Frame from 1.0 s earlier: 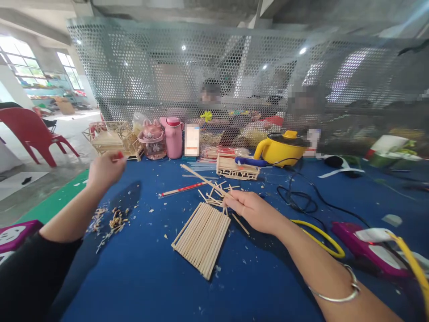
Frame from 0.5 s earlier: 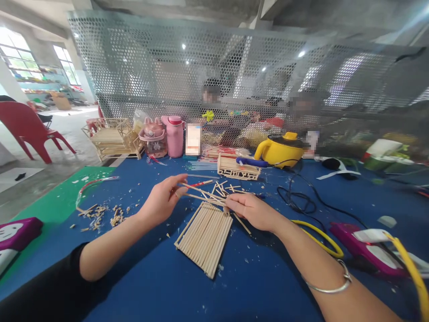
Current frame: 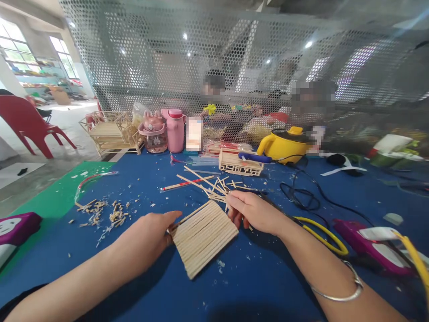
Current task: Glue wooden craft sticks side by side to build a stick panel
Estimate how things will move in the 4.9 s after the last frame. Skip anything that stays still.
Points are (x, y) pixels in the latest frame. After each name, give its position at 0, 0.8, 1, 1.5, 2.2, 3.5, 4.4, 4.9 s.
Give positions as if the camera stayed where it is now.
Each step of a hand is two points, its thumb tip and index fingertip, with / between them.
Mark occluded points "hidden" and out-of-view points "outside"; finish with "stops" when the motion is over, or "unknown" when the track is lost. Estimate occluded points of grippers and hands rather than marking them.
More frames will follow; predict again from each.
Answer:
wooden stick panel: (204, 237) (205, 235) (205, 238) (202, 232) (200, 234) (199, 231) (200, 242) (199, 230)
wooden craft stick: (204, 188) (207, 205) (206, 208) (206, 222) (208, 216) (200, 216) (200, 219) (199, 215)
long wooden craft stick: (204, 181) (205, 192) (204, 194) (205, 211) (206, 193) (204, 201) stops
right hand: (224, 198)/(231, 211) (232, 204)/(229, 212) (230, 208)/(226, 215) (231, 217)/(223, 219) (230, 205)/(224, 204) (232, 223)/(225, 221) (230, 221)/(225, 219) unknown

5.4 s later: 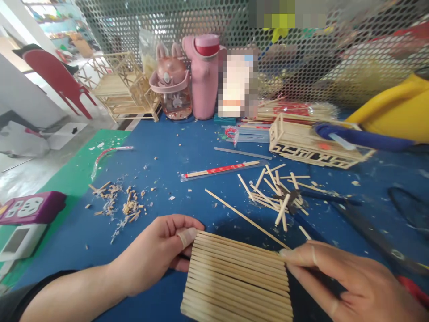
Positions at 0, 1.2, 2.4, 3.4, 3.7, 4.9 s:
wooden stick panel: (237, 279) (242, 301) stops
wooden craft stick: (238, 244) (182, 248) (275, 181) hidden (295, 157) (317, 216)
blue-handled cutting pliers: (318, 198) (318, 198) (324, 194) outside (315, 216) (312, 260)
left hand: (208, 226)/(205, 233) (310, 301)/(303, 287) (243, 194)/(244, 203) unknown
right hand: (285, 259)/(284, 265) (328, 297)/(311, 303) (365, 222)/(352, 225) unknown

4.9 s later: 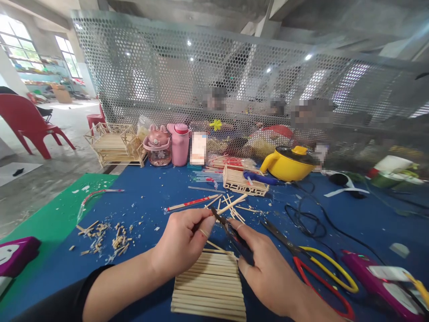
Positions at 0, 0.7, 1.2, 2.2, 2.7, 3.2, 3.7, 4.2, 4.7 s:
wooden craft stick: (225, 208) (204, 205) (200, 213) (191, 229) (192, 234) (228, 247) (206, 250) stops
blue-handled cutting pliers: (235, 237) (261, 222) (255, 222) (259, 217) (252, 214) (248, 215) stops
left hand: (212, 217)/(214, 231) (203, 208)/(207, 214) (204, 223)/(217, 221) (180, 241)/(197, 231) (179, 239)/(193, 228) (209, 242)/(227, 236) (171, 219)/(173, 215) (184, 242)/(187, 250) (185, 246)/(185, 253)
right hand: (237, 250)/(218, 218) (265, 245)/(247, 235) (266, 240)/(258, 207) (260, 225)/(262, 216) (249, 214)/(255, 211) (245, 222)/(245, 208) (235, 245)/(233, 253) (231, 251)/(225, 255) (242, 243)/(236, 246)

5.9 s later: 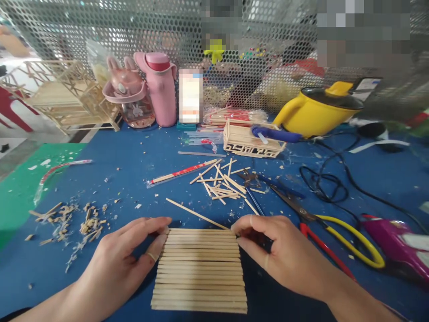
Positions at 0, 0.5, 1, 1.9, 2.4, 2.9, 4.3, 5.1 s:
wooden stick panel: (200, 269) (202, 266) (197, 273) (201, 267) (203, 266) (201, 266) (210, 267) (217, 255)
wooden craft stick: (200, 232) (199, 230) (199, 235) (200, 231) (201, 233) (202, 233) (217, 233) hidden
left hand: (156, 239)/(169, 223) (164, 243)/(168, 228) (159, 233)/(168, 220) (157, 229)/(164, 209) (162, 239)/(165, 210) (164, 255)/(175, 234) (208, 286)/(202, 234) (208, 257)/(210, 229)
right hand: (239, 237)/(232, 240) (235, 231)/(227, 231) (228, 249)/(224, 242) (230, 236)/(225, 229) (231, 235)/(225, 229) (234, 239)/(223, 228) (238, 237)/(224, 228) (243, 226)/(230, 220)

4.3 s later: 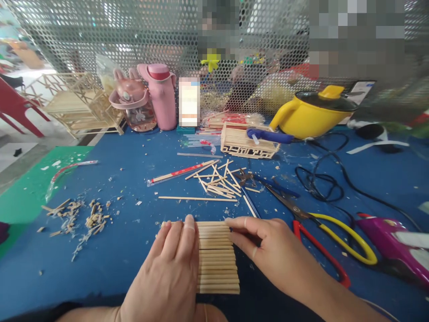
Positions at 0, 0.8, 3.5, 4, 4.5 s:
wooden stick panel: (204, 258) (210, 247) (197, 251) stops
wooden craft stick: (212, 228) hidden hidden hidden (169, 265)
blue hot glue gun: (269, 136) (269, 136) (262, 198) (266, 201) (206, 187)
left hand: (202, 276)/(198, 228) (202, 249)/(205, 224) unknown
right hand: (230, 230)/(217, 222) (235, 220)/(224, 215) (268, 206)/(249, 191) (270, 210)/(256, 202) (209, 197)/(199, 190)

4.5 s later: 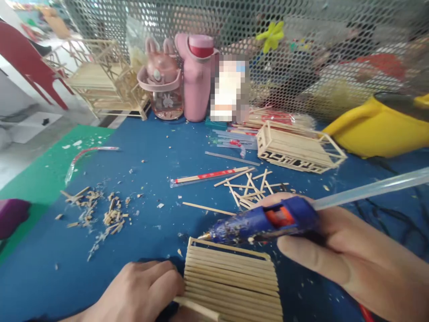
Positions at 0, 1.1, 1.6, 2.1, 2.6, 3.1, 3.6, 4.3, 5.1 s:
wooden stick panel: (232, 283) (232, 283) (232, 283) (232, 283) (232, 283) (232, 283) (230, 294) (230, 297) (239, 296)
wooden craft stick: (198, 308) hidden hidden (231, 266) (260, 261) (244, 259) (232, 252) (233, 253) (247, 257)
blue hot glue gun: (265, 222) (369, 154) (321, 141) (333, 145) stops
right hand: (271, 241)/(252, 222) (351, 168)/(334, 155) (321, 145)/(315, 128) (403, 183)/(406, 147) (298, 268)/(289, 262) (295, 270)/(284, 255) (278, 273)/(266, 253) (275, 273)/(266, 247) (282, 274)/(271, 263)

